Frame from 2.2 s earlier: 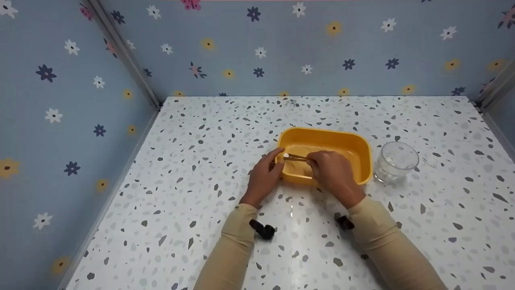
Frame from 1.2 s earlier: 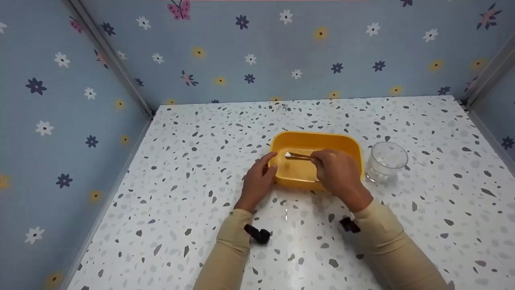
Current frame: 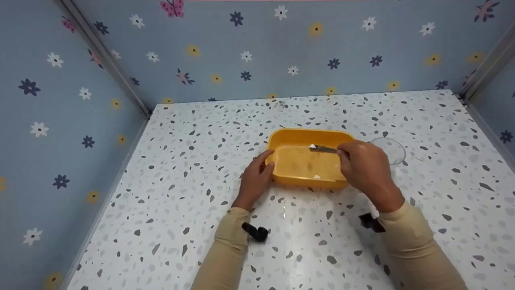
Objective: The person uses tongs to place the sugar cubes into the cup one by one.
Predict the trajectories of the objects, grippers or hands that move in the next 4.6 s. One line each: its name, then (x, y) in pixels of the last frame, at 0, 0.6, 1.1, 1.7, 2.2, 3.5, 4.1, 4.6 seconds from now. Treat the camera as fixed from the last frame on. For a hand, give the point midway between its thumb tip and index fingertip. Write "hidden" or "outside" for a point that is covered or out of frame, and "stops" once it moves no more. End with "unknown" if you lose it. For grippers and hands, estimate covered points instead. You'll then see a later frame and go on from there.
metal tongs: (328, 150) (350, 142) (369, 139) (394, 140) (402, 145) (401, 156) (398, 154) (397, 147)
white sugar cube: (312, 147) (333, 138) (350, 135) (373, 137) (382, 141) (380, 157) hidden hidden
right hand: (332, 146) (356, 138) (377, 134) (404, 135) (413, 142) (411, 154) (411, 155) (407, 146)

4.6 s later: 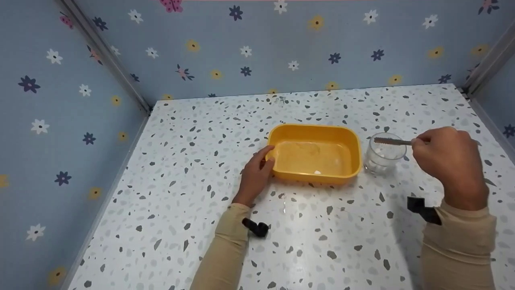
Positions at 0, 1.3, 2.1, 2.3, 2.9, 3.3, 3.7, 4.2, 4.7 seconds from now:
metal tongs: (398, 142) (336, 152) (314, 180) (315, 177) (325, 166) (329, 168) stops
right hand: (408, 141) (343, 147) (315, 174) (318, 172) (329, 161) (334, 162) (332, 164) (331, 167) (329, 168)

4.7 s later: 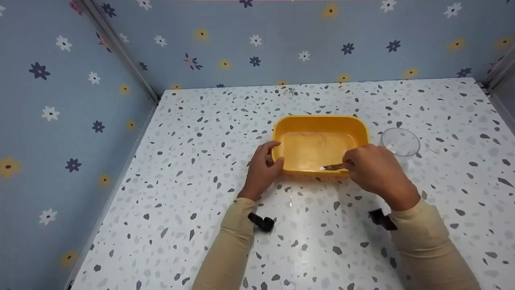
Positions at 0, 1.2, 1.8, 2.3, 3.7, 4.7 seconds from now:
metal tongs: (337, 167) (341, 154) (339, 153) (337, 152) (340, 152) (359, 142)
white sugar cube: (323, 168) (325, 154) (324, 152) (322, 152) (325, 151) (343, 140)
right hand: (338, 163) (345, 148) (344, 148) (339, 150) (343, 148) (364, 137)

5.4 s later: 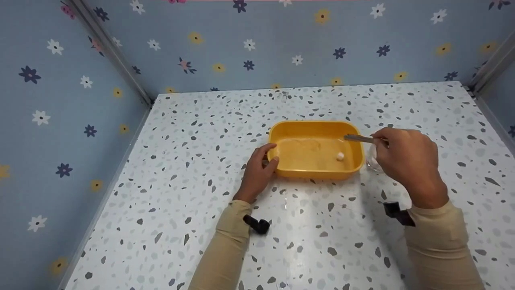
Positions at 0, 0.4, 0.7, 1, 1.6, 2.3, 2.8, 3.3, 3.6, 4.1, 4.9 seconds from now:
metal tongs: (364, 139) (360, 143) (349, 151) (340, 156) (336, 159) (336, 159) (338, 155) (348, 148) (360, 144) (389, 136) (409, 140)
white sugar cube: (340, 156) (340, 156) (340, 156) (340, 156) (320, 159) (318, 158) (321, 152) (330, 147) (349, 142) (382, 132) (397, 137)
right hand: (370, 136) (366, 139) (354, 144) (344, 149) (339, 152) (337, 154) (341, 148) (351, 143) (365, 139) (399, 132) (420, 134)

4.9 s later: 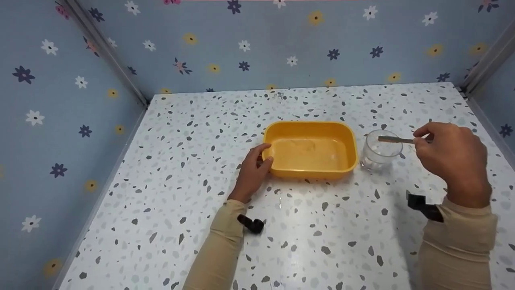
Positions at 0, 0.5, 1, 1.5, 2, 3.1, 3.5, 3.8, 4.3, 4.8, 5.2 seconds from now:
metal tongs: (400, 140) (397, 148) (396, 149) (393, 141) (384, 136) (350, 148) (334, 156) (324, 164) (318, 169) (308, 181) (302, 189)
white sugar cube: (381, 137) (376, 148) (375, 148) hidden hidden hidden hidden hidden hidden hidden hidden
right hand: (410, 134) (406, 143) (405, 145) (403, 138) (396, 135) (358, 146) (342, 153) (331, 160) (324, 166) (314, 177) (308, 183)

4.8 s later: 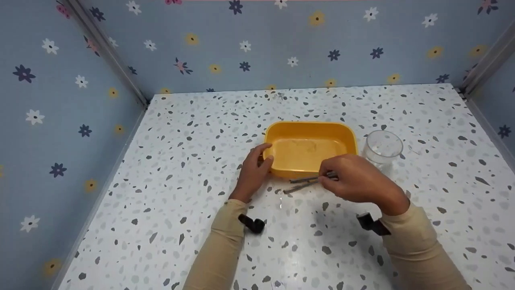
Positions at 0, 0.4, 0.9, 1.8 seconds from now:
metal tongs: (310, 181) (303, 189) (301, 196) (302, 202)
right hand: (316, 177) (310, 183) (310, 190) (320, 199)

